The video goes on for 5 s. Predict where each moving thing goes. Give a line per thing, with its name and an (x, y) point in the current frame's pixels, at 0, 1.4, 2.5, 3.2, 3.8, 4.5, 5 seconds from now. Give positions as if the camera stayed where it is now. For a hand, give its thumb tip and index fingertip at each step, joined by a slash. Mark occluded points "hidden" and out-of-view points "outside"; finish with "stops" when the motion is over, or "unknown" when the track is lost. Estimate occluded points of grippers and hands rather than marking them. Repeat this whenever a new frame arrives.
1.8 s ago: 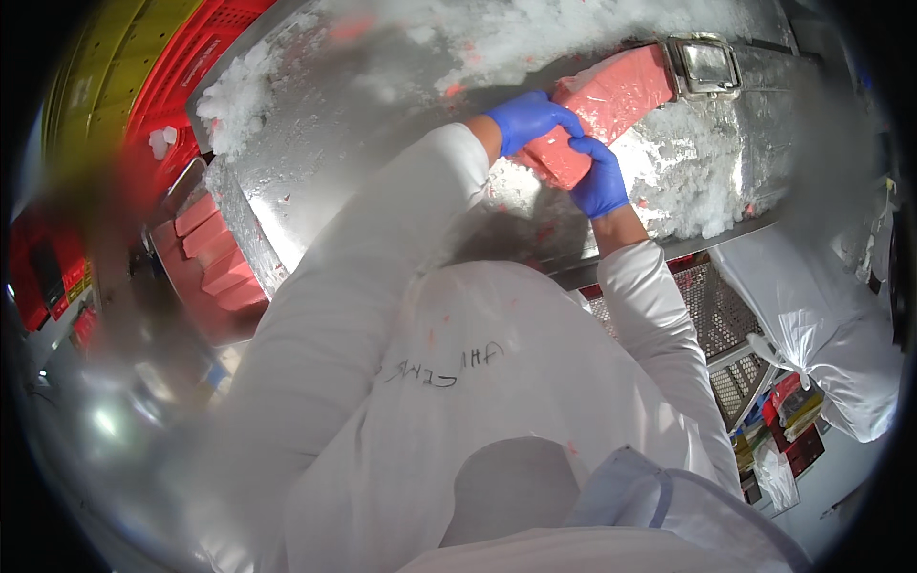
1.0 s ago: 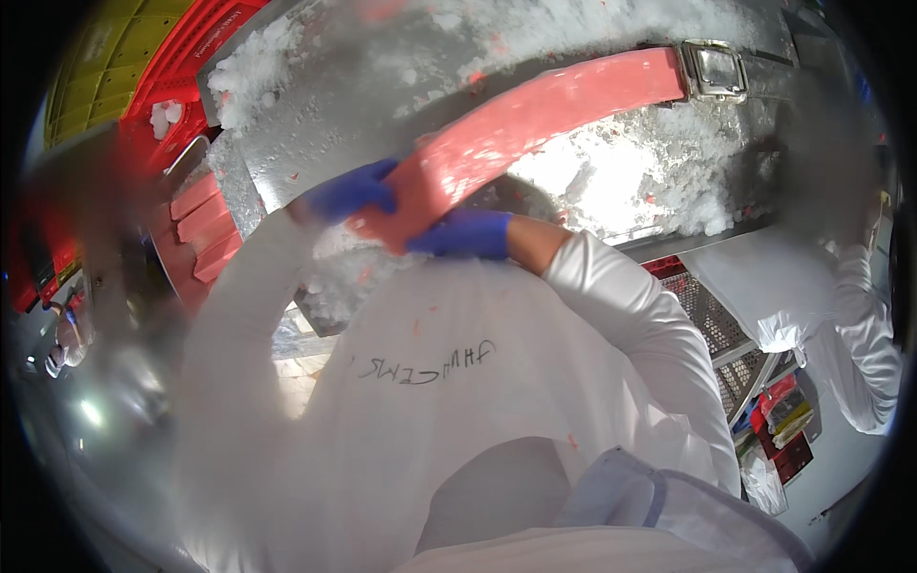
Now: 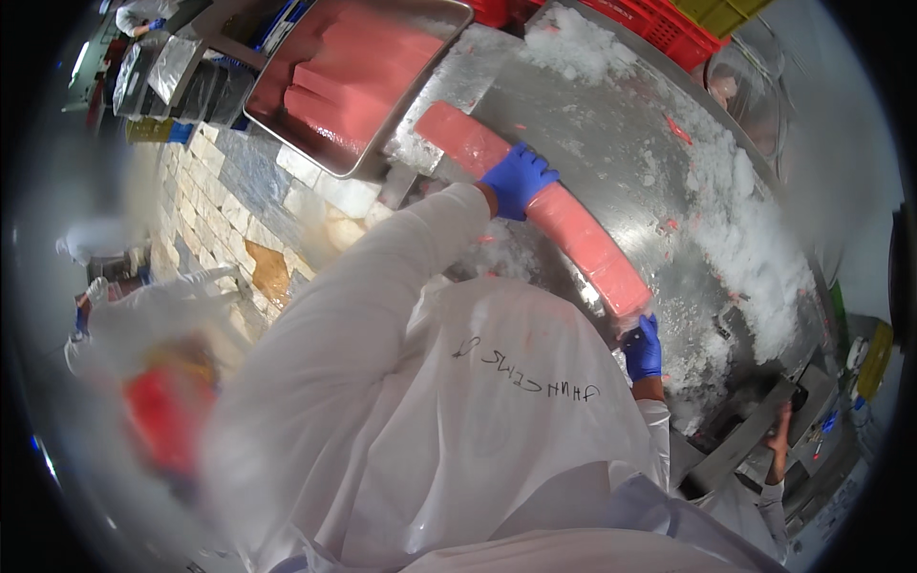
clear plastic sleeve: hidden (784, 50) (570, 271) (533, 209) (593, 320) (601, 308) (801, 472)
left hand: (526, 209)/(553, 175) (603, 146)/(609, 102) (546, 243)/(555, 239) (492, 147)/(499, 134) (580, 282)/(558, 257) (593, 295)/(612, 269) (679, 328)/(696, 305)

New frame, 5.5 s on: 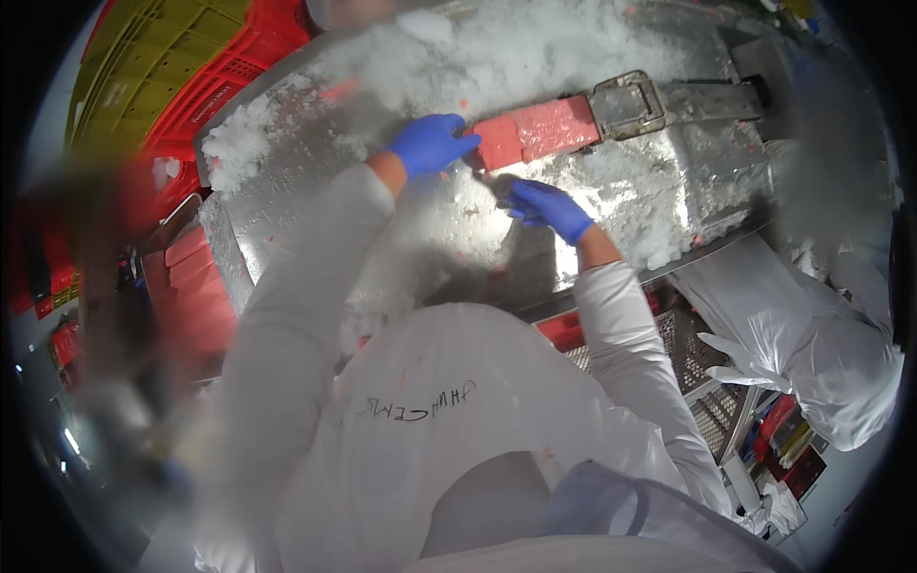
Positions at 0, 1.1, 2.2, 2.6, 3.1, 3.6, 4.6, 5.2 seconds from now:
long pink bar: (534, 132) (499, 154) (344, 237) (344, 244) (248, 313) (197, 358) hidden hidden
clear plastic sleeve: hidden hidden hidden hidden hidden (282, 334) (307, 292) (315, 329)
left hand: (481, 143)/(462, 134) (476, 180)/(478, 187) (327, 268)/(303, 233) (324, 279)/(298, 243) (321, 294)/(273, 268) (244, 337)/(242, 330) (267, 297)/(265, 284) (333, 325)/(327, 301)
right hand: (516, 184)/(505, 185) (481, 190)/(459, 190) (498, 158)/(495, 174) (550, 174)/(550, 171) (278, 276)/(279, 265) (328, 366)/(312, 350) (377, 301)/(344, 288) (336, 342)/(316, 337)

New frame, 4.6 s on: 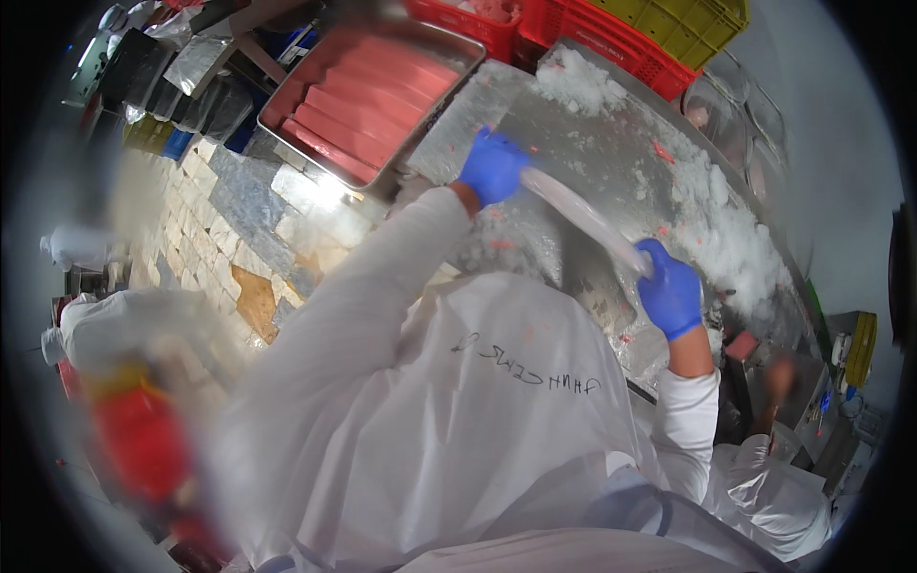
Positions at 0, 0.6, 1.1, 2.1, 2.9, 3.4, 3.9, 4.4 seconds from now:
clear plastic sleeve: (583, 215) (582, 239) (582, 223) (589, 267) (644, 284) hidden hidden hidden
long pink bar: (741, 345) (741, 345) (741, 345) (741, 345) (741, 345) (741, 345) (724, 295) (713, 287)
left hand: (516, 172)/(525, 164) (583, 252)/(595, 237) (493, 252)/(501, 268) (602, 264)/(592, 280) (642, 278)/(647, 273) (763, 129)/(738, 129) (711, 297)/(694, 291) (688, 283)/(679, 286)
right hand: (645, 277)/(642, 249) (625, 267)/(616, 249) (653, 277)/(656, 266) (587, 288)/(597, 243) (659, 313)/(661, 291) (645, 327)/(661, 310) (699, 297)/(694, 288) (674, 294)/(667, 280)

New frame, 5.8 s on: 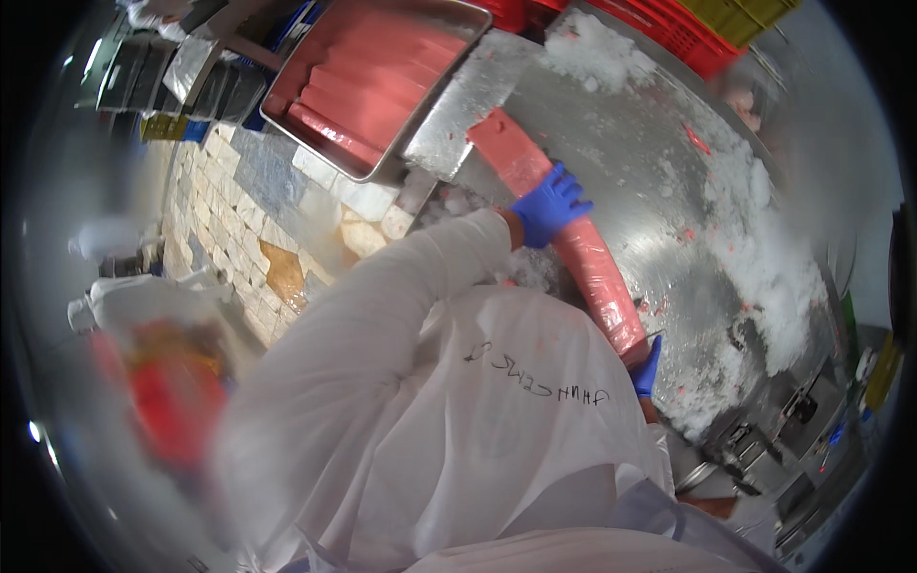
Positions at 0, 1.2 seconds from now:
left hand: (556, 234)/(590, 207) (553, 156)/(564, 142)
right hand: (659, 342)/(635, 334) (757, 400)/(753, 300)

